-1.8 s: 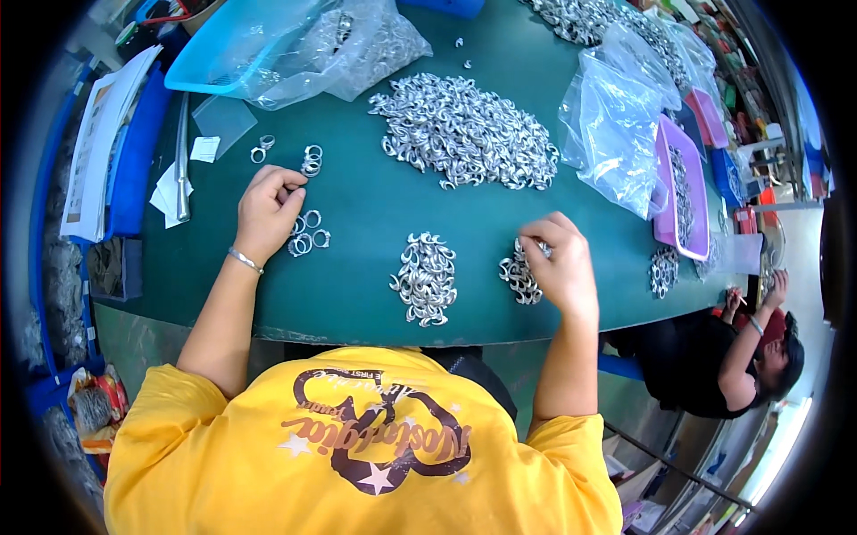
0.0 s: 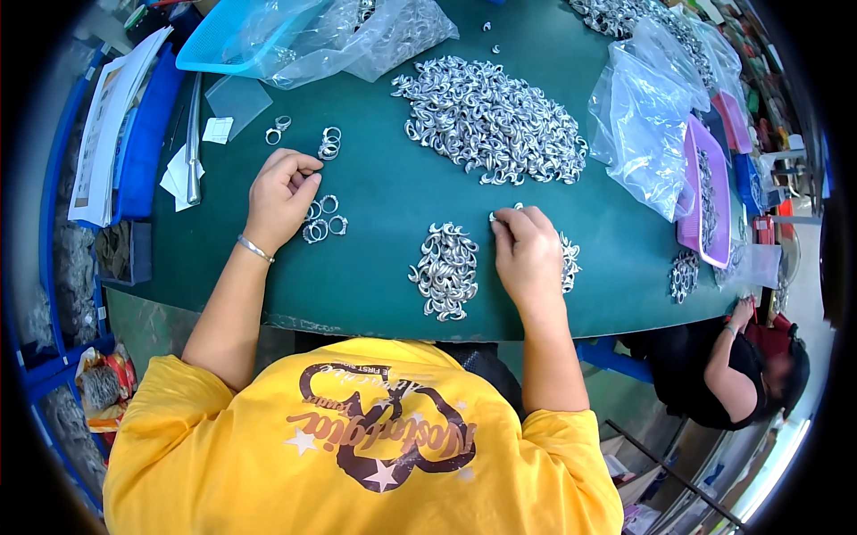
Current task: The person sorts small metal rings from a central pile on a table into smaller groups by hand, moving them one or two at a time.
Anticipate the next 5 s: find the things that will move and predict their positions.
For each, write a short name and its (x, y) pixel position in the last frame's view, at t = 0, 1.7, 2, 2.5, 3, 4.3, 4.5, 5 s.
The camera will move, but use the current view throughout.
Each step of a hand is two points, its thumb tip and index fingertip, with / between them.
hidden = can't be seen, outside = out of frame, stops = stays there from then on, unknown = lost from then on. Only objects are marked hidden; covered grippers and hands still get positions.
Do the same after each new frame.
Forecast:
small curved silver ring piece: (493, 217) (511, 217) (506, 226) (556, 247) hidden hidden hidden hidden
small curved silver ring piece: hidden hidden hidden hidden hidden (507, 193) (503, 194) (499, 234)
right hand: (498, 226)/(501, 217) (517, 224)/(514, 219) (518, 224)/(523, 223) (558, 247)/(558, 239) (522, 208)/(523, 201) (533, 207)/(522, 191) (506, 205)/(506, 200) (506, 245)/(507, 238)

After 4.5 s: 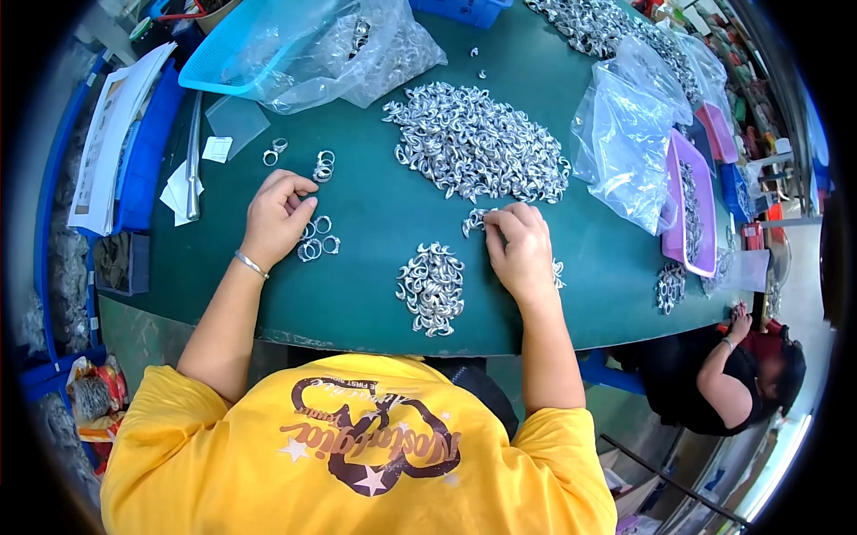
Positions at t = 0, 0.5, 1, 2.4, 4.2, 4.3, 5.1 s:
small curved silver ring piece: (487, 214) (483, 252) (464, 264) hidden hidden hidden hidden
small curved silver ring piece: hidden (492, 212) (492, 212) (492, 212) (492, 212) (492, 212) (513, 213)
right hand: (491, 225)/(490, 220) (490, 263)/(491, 256) (465, 275)/(470, 268) (477, 251)/(483, 248) (495, 248)/(494, 246) (505, 244)/(505, 241) (509, 223)/(513, 213)

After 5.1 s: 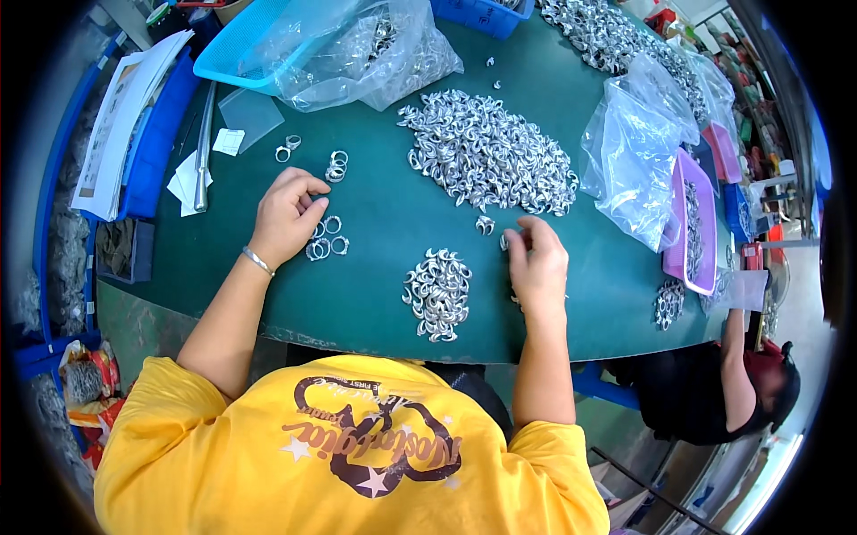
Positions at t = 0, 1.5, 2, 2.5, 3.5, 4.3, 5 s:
right hand: (517, 235)/(521, 225) (549, 252)/(554, 253) (516, 255)/(518, 251) (500, 235)/(494, 223) (507, 231)/(506, 223) (469, 241)/(449, 215) (509, 243)/(510, 237)

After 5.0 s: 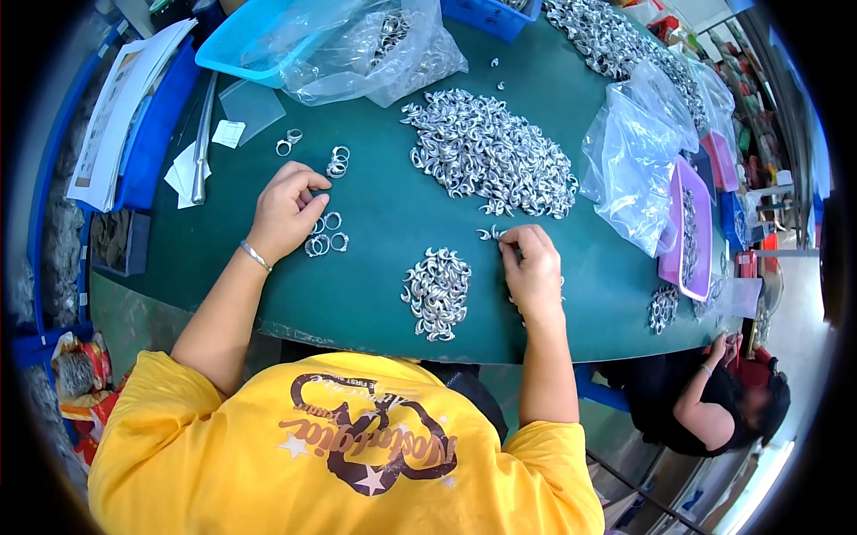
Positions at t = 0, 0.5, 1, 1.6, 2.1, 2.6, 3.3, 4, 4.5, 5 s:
small curved silver ring piece: hidden (504, 227) (504, 227) (504, 227) (502, 238) (503, 246) (475, 264) hidden hidden hidden
right hand: (507, 243)/(508, 237) (501, 249)/(505, 245) (509, 259)/(512, 254) (513, 234)/(514, 226) (510, 238)/(512, 233) (507, 248)/(512, 243) (481, 264)/(483, 263) (511, 234)/(510, 226) (524, 235)/(522, 228) (511, 242)/(512, 234)

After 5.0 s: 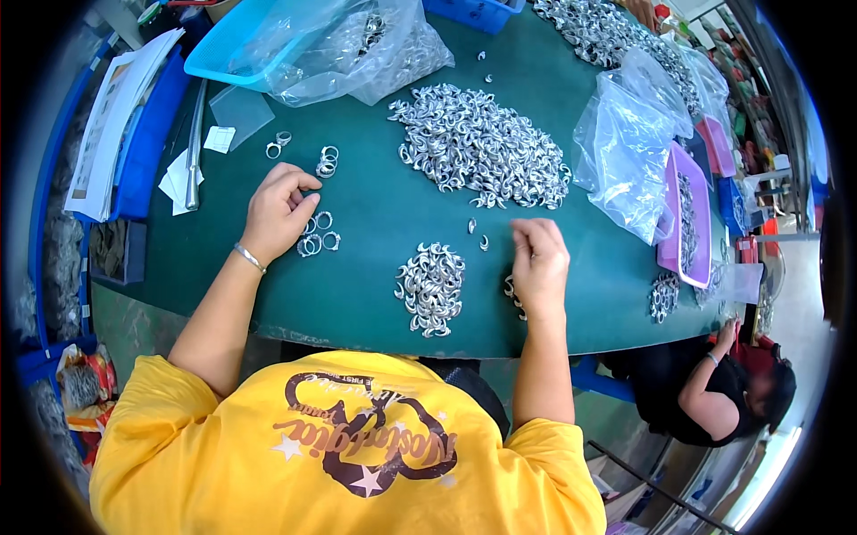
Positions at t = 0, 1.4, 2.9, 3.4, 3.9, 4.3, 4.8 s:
right hand: (508, 235)/(508, 227) (513, 249)/(511, 245) (484, 240)/(483, 233) (507, 248)/(506, 244) (506, 230)/(499, 224) (507, 227)/(512, 222) (518, 237)/(518, 231)

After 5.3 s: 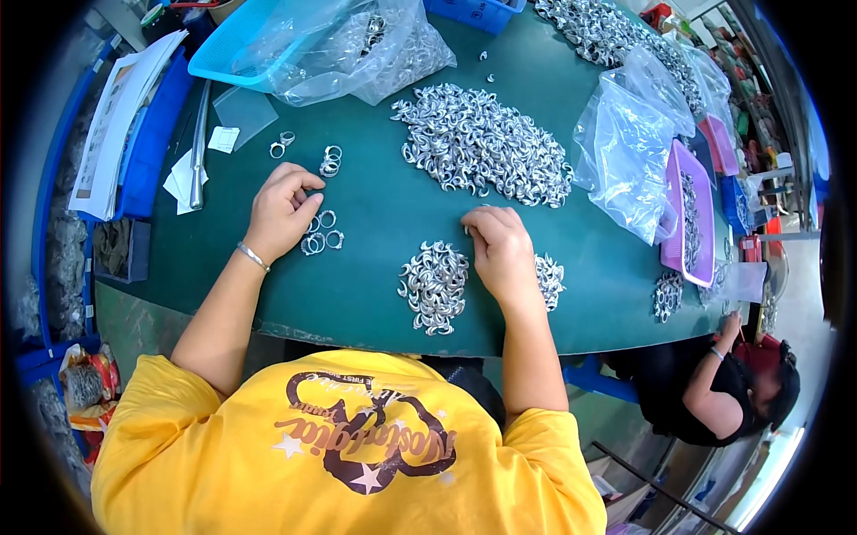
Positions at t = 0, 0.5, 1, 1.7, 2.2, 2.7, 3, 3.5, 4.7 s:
small curved silver ring piece: (467, 227) (480, 241) (450, 262) hidden hidden hidden hidden hidden hidden
small curved silver ring piece: (486, 210) (486, 210) (486, 210) (486, 210) (450, 258) hidden hidden hidden hidden
right hand: (474, 232)/(470, 227) (502, 242)/(502, 237) (462, 266)/(465, 260) (488, 232)/(490, 227) (460, 251)/(462, 244) (538, 247)/(538, 243) (510, 224)/(507, 217) (516, 227)/(497, 212) (545, 246)/(548, 243)

